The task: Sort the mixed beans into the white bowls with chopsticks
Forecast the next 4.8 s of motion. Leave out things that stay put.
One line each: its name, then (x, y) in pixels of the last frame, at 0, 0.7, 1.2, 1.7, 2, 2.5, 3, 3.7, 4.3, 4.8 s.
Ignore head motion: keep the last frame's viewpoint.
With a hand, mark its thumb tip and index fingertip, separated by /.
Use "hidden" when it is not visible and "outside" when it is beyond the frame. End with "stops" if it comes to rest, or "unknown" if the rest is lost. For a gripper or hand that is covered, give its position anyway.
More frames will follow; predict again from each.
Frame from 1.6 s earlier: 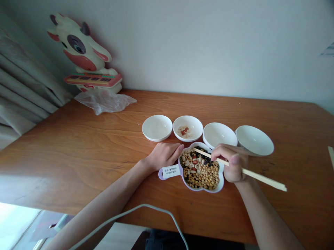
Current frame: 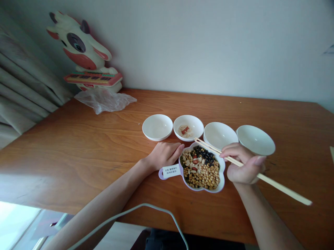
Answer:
pair of wooden chopsticks: (253, 172) (248, 167) (247, 166) (251, 165) (252, 165) (247, 160) (248, 158) (240, 162) (236, 159) (247, 156)
pale peanut: (196, 140) (195, 138) (194, 139) (196, 138) (201, 134) hidden hidden hidden hidden hidden
right hand: (260, 160)/(220, 159) (252, 153)/(218, 157) (249, 149)/(218, 157) (255, 149)/(221, 155) (255, 146)/(223, 151) (244, 140)/(220, 148) (249, 140)/(220, 156) (241, 147)/(214, 163) (239, 145)/(211, 161) (266, 142)/(226, 156)

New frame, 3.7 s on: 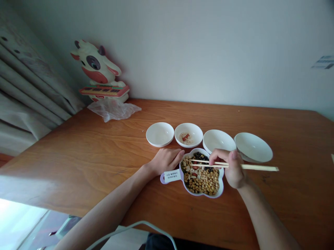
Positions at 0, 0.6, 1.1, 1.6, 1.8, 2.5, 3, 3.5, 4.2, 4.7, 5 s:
pair of wooden chopsticks: (235, 165) (232, 163) (241, 160) (250, 160) (251, 161) (244, 165) (246, 155) (250, 163) (253, 160) (239, 158) (238, 158)
pale peanut: hidden hidden (193, 152) (200, 142) (202, 140) (197, 139) (197, 135) (201, 128) (202, 138) hidden hidden
right hand: (235, 151)/(212, 168) (233, 149)/(210, 166) (257, 146)/(223, 160) (268, 148)/(232, 156) (270, 149)/(233, 155) (257, 153)/(220, 155) (254, 140)/(222, 147) (260, 155)/(224, 150) (262, 147)/(225, 153) (248, 142)/(223, 166) (241, 143)/(222, 166)

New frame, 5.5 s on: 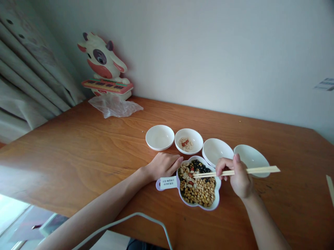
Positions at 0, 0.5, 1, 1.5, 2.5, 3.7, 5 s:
red-skinned peanut: (190, 185) (190, 185) (190, 185) (194, 176) (194, 150) (188, 149) (188, 149)
right hand: (237, 157)/(219, 178) (243, 158)/(219, 178) (237, 159)/(216, 180) (240, 159)/(217, 179) (259, 159)/(225, 166) (249, 155)/(220, 162) (246, 162)/(218, 176)

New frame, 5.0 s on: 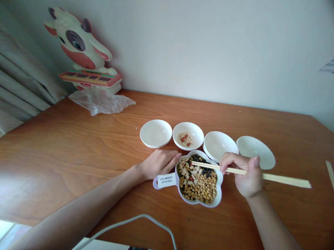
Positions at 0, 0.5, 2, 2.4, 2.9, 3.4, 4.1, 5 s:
pair of wooden chopsticks: (251, 174) (247, 174) (256, 169) (249, 177) (233, 181) (233, 181) (231, 180) (254, 181)
pale peanut: hidden hidden hidden hidden hidden hidden (183, 168) (194, 151)
right hand: (258, 156)/(224, 173) (252, 160)/(222, 176) (274, 154)/(232, 159) (261, 160)/(223, 171) (239, 167)/(209, 179) (233, 167)/(208, 179) (226, 166)/(206, 178) (271, 165)/(227, 170)

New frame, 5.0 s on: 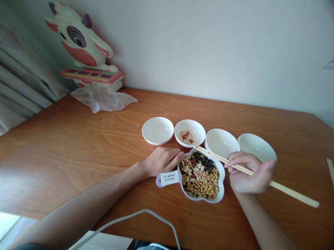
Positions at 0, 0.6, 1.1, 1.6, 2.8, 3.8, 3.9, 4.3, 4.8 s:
pair of wooden chopsticks: (257, 176) (252, 171) (238, 177) (235, 177) (253, 193) (249, 167) (250, 168) (242, 170) (249, 173)
right hand: (274, 161)/(230, 166) (262, 153)/(227, 160) (242, 162)/(212, 175) (235, 162)/(209, 176) (256, 180)/(215, 182) (257, 148)/(225, 160) (260, 148)/(226, 164) (247, 151)/(226, 181) (261, 158)/(227, 182)

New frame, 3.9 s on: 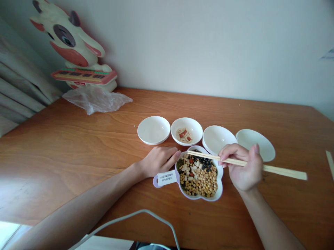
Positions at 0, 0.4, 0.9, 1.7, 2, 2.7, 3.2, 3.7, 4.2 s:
pair of wooden chopsticks: (247, 165) (239, 167) (246, 170) (268, 168) (263, 166) (252, 161) (254, 162) (250, 162) (246, 164)
pale peanut: hidden hidden (192, 178) (201, 149) (200, 142) (197, 140) (197, 140) (195, 140) hidden
right hand: (256, 144)/(223, 161) (243, 147)/(223, 179) (257, 154)/(225, 180) (298, 152)/(244, 164) (287, 150)/(238, 158) (267, 143)/(228, 152) (268, 144)/(228, 153) (256, 143)/(225, 152) (243, 146)/(221, 154)

